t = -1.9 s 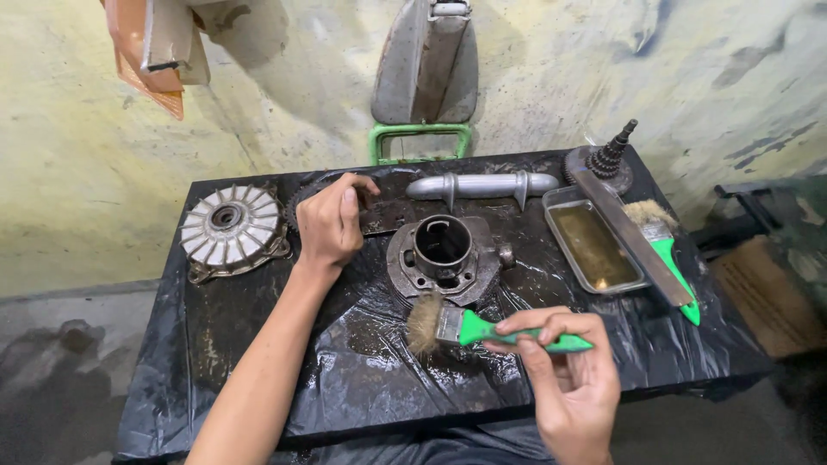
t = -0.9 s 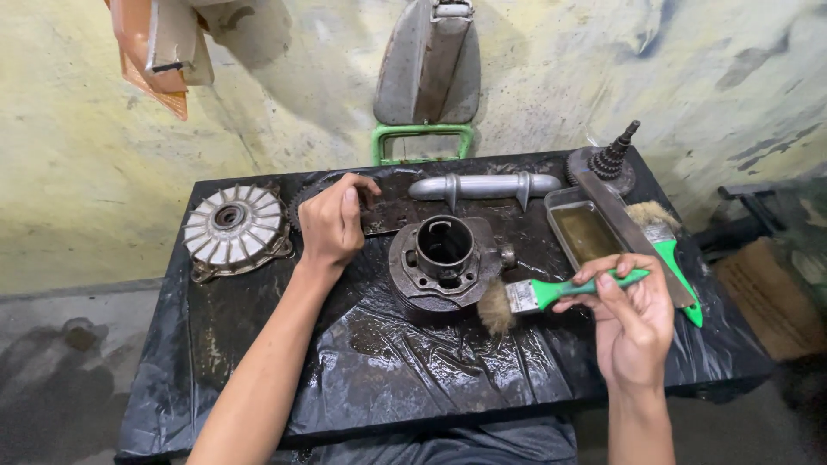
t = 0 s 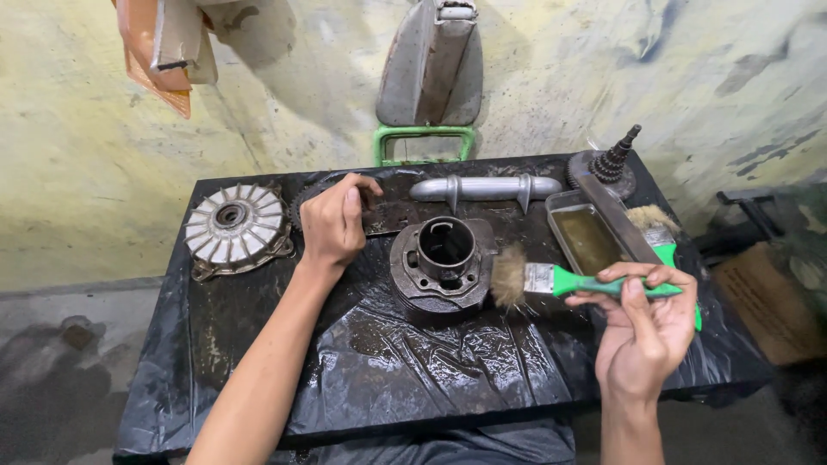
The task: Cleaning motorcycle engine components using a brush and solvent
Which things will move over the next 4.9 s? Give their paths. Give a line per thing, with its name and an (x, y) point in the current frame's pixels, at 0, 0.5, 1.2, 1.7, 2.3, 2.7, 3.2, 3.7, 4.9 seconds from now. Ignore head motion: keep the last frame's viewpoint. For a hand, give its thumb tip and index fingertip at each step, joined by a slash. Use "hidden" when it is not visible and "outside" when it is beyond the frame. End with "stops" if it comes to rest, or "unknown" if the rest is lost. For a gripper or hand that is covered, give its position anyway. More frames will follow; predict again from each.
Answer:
green-handled paintbrush: (579, 283) (577, 285) (520, 226) (536, 314) (570, 284) (541, 297) (545, 299) (561, 297) (558, 290)
right hand: (631, 280)/(651, 282) (631, 284)/(650, 287) (554, 226)/(571, 233) (583, 298)/(602, 299) (616, 286)/(640, 296) (586, 288)/(601, 286) (591, 289)/(606, 287) (610, 290)/(632, 293) (603, 283)/(622, 281)

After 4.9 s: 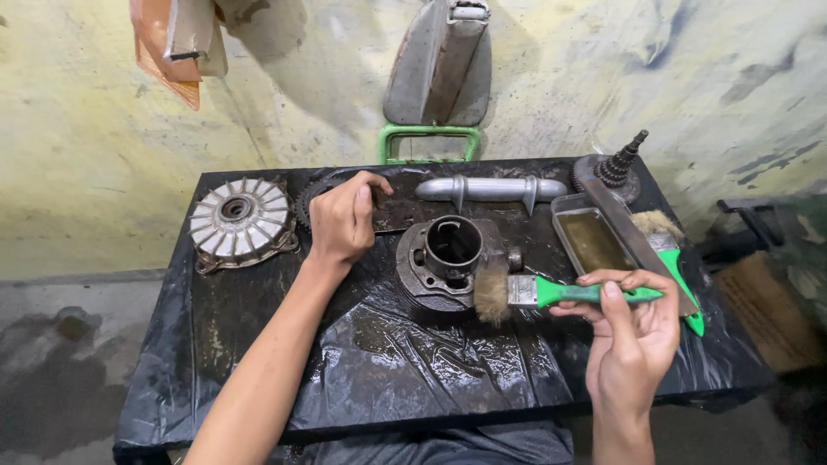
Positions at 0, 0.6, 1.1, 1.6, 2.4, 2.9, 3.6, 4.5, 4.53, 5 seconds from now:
green-handled paintbrush: (565, 292) (578, 291) (586, 276) (590, 275) (581, 278) (573, 293) (579, 287) (565, 289) (569, 286) (580, 276)
right hand: (610, 286)/(629, 285) (626, 288)/(644, 289) (633, 281)/(655, 288) (635, 281)/(654, 292) (624, 285)/(646, 293) (624, 291)/(643, 295) (633, 286)/(641, 283) (614, 284)/(625, 277) (617, 283)/(629, 276) (631, 280)/(635, 277)

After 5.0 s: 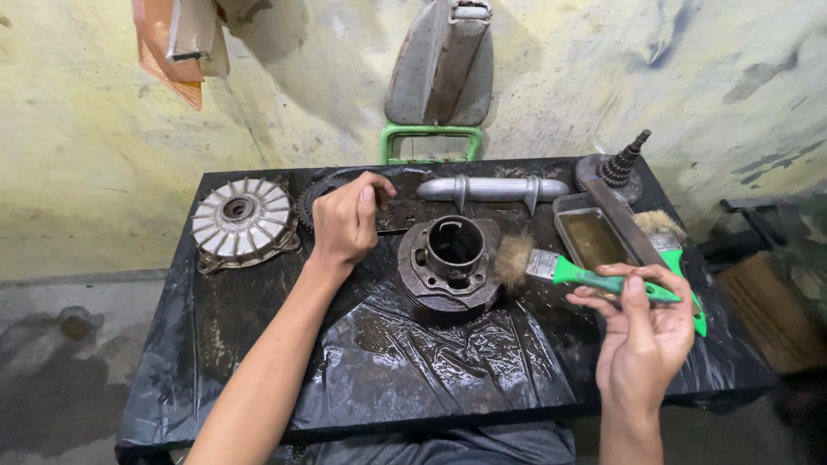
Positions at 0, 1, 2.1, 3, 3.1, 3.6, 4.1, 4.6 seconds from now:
green-handled paintbrush: (583, 276) (571, 295) (589, 294) (566, 303) (583, 303) (581, 282) (572, 269) (542, 255)
right hand: (634, 280)/(638, 277) (623, 288)/(631, 277) (642, 291)/(649, 282) (615, 300)/(625, 292) (637, 303)/(648, 293) (632, 287)/(647, 288) (613, 279)/(626, 279) (569, 279)/(571, 268)

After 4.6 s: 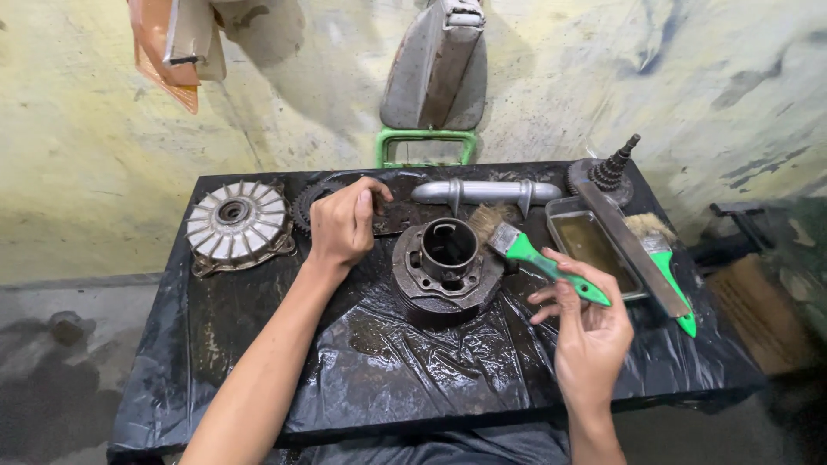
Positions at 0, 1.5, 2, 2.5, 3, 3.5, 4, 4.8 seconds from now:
green-handled paintbrush: (535, 257) (569, 291) (541, 248) (534, 227) (477, 243) (409, 220) (411, 216) (419, 195)
left hand: (364, 191)/(387, 198) (364, 189)/(389, 197) (365, 191)/(389, 196) (362, 188)/(390, 198) (356, 184)/(379, 187) (311, 167)/(348, 168) (326, 174)/(358, 176) (333, 176)/(368, 180)
right hand: (561, 280)/(564, 269) (621, 296)/(621, 291) (567, 256)/(567, 253) (563, 237)/(568, 227) (520, 235)/(504, 218) (419, 184)/(401, 184) (413, 188)/(398, 186) (427, 175)/(425, 169)

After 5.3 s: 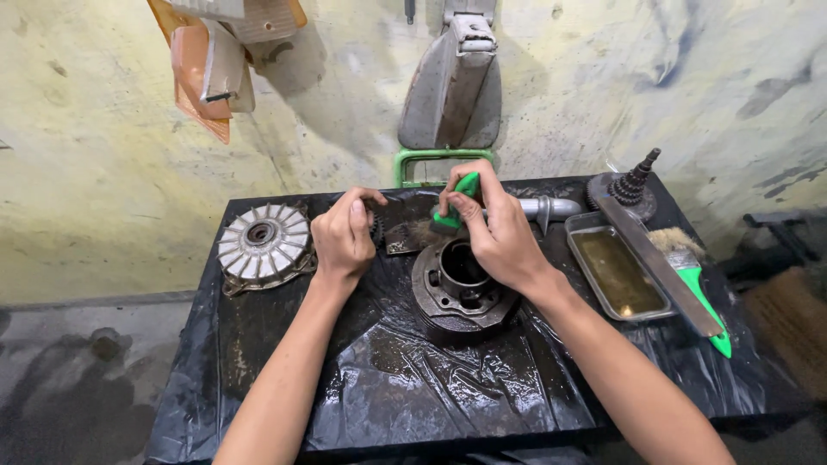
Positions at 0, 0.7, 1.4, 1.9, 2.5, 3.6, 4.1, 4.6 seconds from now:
green-handled paintbrush: (448, 213) (510, 210) (551, 227) (554, 233) (534, 226) (518, 223) (519, 218) (544, 213)
left hand: (354, 200)/(385, 203) (356, 203)/(387, 204) (364, 203)/(394, 206) (366, 203)/(394, 207) (365, 202)/(394, 208) (367, 204)/(396, 208) stops
right hand: (453, 191)/(449, 190) (515, 179)/(506, 184) (559, 198)/(553, 218) (569, 206)/(558, 231) (560, 208)/(544, 227) (550, 202)/(534, 217) (561, 195)/(541, 206) (591, 175)/(569, 189)

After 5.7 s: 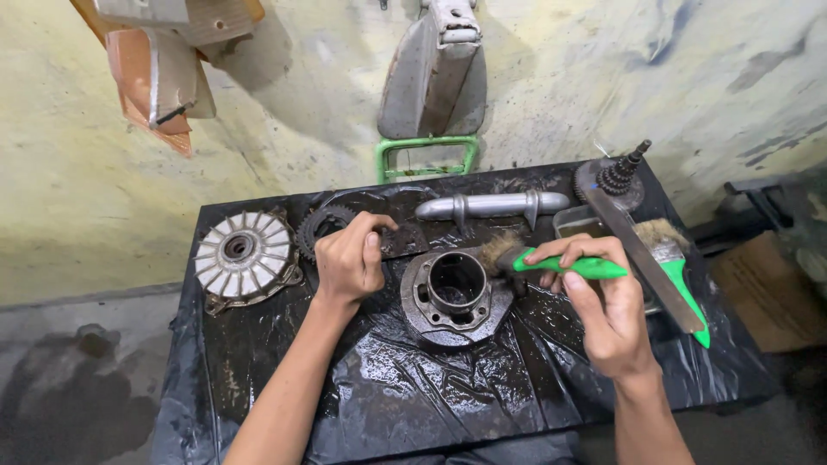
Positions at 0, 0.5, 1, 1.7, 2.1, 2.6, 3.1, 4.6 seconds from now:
green-handled paintbrush: (547, 261) (532, 263) (535, 270) (558, 295) (549, 286) (558, 323) (571, 328) (556, 344)
left hand: (371, 234)/(392, 229) (375, 234)/(394, 228) (378, 233)/(397, 227) (383, 233)/(398, 227) (384, 236)/(396, 229) (383, 238)/(397, 231) (384, 242)/(400, 235) (390, 243)/(405, 237)
right hand: (572, 274)/(567, 267) (539, 281)/(539, 277) (542, 287)/(544, 285) (568, 310)/(568, 311) (560, 307)/(555, 306) (567, 336)/(566, 325) (578, 350)/(580, 342) (556, 355)/(562, 349)

